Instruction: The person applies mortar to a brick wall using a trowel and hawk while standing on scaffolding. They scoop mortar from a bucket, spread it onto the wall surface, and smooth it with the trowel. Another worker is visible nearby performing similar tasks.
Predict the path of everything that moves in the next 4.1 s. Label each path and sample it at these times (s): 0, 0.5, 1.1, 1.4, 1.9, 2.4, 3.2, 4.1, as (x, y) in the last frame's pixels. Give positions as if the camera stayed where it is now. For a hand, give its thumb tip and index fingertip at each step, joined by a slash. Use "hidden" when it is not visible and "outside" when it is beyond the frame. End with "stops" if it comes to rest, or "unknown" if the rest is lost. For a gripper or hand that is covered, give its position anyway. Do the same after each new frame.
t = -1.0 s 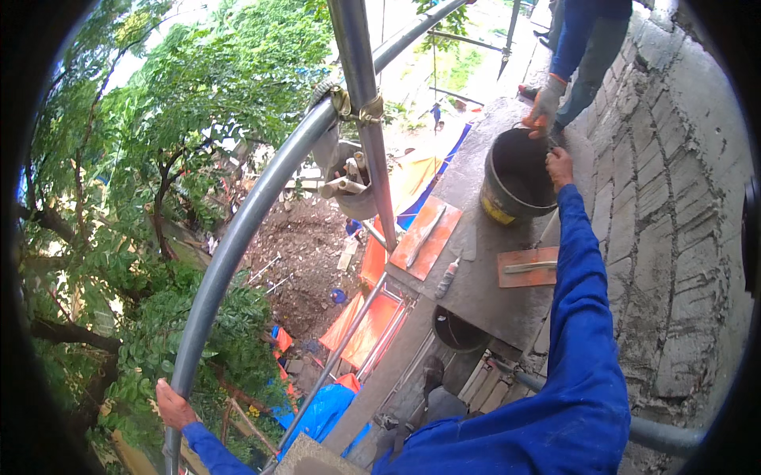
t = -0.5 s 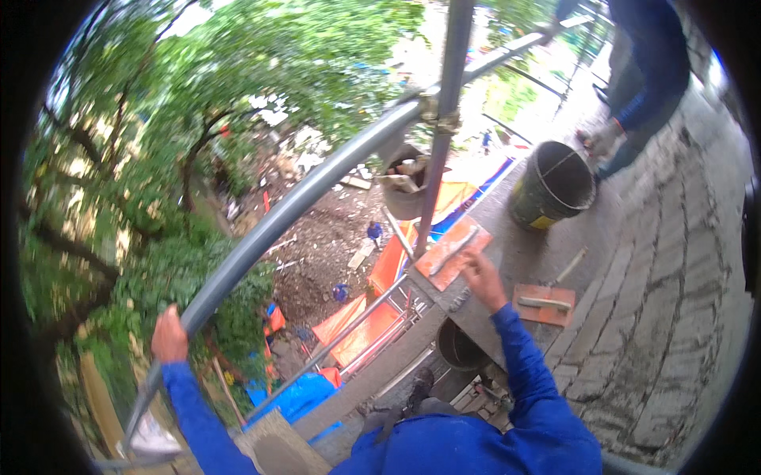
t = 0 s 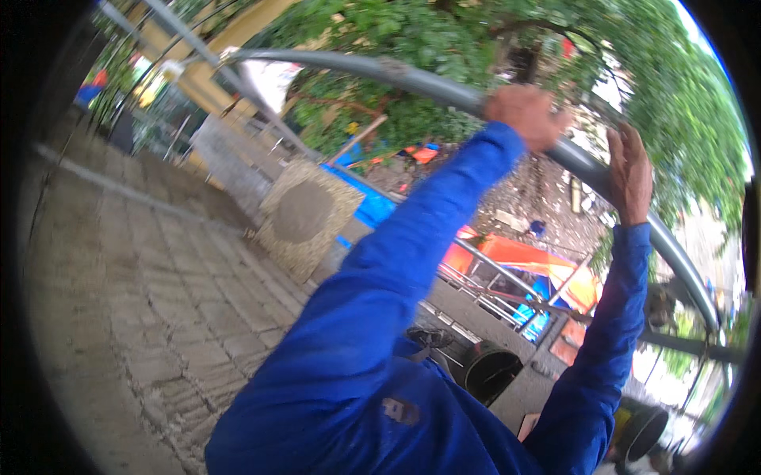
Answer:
small pointed trowel with grey handle: (560, 377) (560, 377) (560, 377) (560, 377) (560, 377) (560, 374) (336, 282) (273, 295)
long orange plastering float: (570, 341) (570, 341) (570, 341) (570, 341) (570, 341) (570, 341) (547, 348) (313, 197)
left hand: (569, 119)/(543, 112) (486, 221)/(486, 183) (353, 256)/(352, 244) (463, 241)/(465, 232) (510, 342)/(519, 337) (538, 367)/(547, 363) (331, 310)/(320, 310) (288, 311)/(288, 312)
right hand: (613, 137)/(620, 125) (622, 169)/(623, 133) (595, 121)/(606, 146) (569, 107)/(585, 129) (567, 349)/(568, 345) (565, 391)/(563, 392) (552, 350)/(548, 345) (319, 189)/(311, 191)

